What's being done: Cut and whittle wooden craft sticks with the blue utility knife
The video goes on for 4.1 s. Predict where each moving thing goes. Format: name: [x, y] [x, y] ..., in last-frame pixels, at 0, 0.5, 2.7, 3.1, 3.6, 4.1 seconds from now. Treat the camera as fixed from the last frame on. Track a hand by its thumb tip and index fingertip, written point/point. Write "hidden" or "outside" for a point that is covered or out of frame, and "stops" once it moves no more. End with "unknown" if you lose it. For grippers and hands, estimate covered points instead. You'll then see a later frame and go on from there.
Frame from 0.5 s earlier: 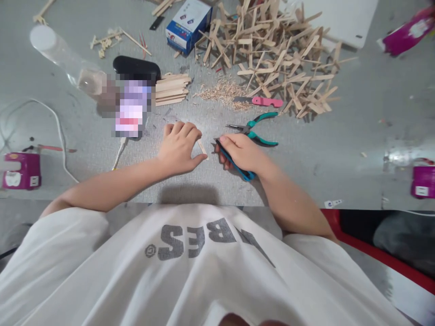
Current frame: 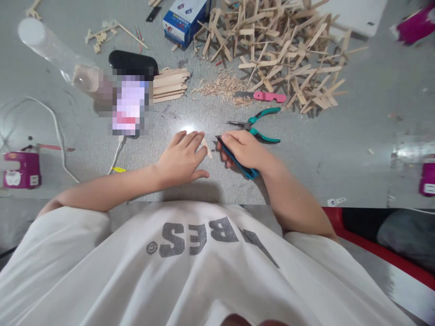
blue utility knife: [237, 159] [241, 161] [249, 158] [224, 148] [224, 150] [228, 153]
wooden craft stick: [207, 148] [212, 141] [214, 138] [204, 115] [209, 115] [215, 120]
left hand: [242, 173]/[241, 150] [245, 174]/[250, 150] [245, 170]/[252, 153] [243, 136]/[236, 131] [238, 134]/[236, 142] [236, 132]/[236, 140]
right hand: [253, 136]/[258, 151] [256, 144]/[262, 155] [248, 148]/[259, 149] [246, 129]/[249, 143] [240, 133]/[242, 145] [241, 136]/[243, 147]

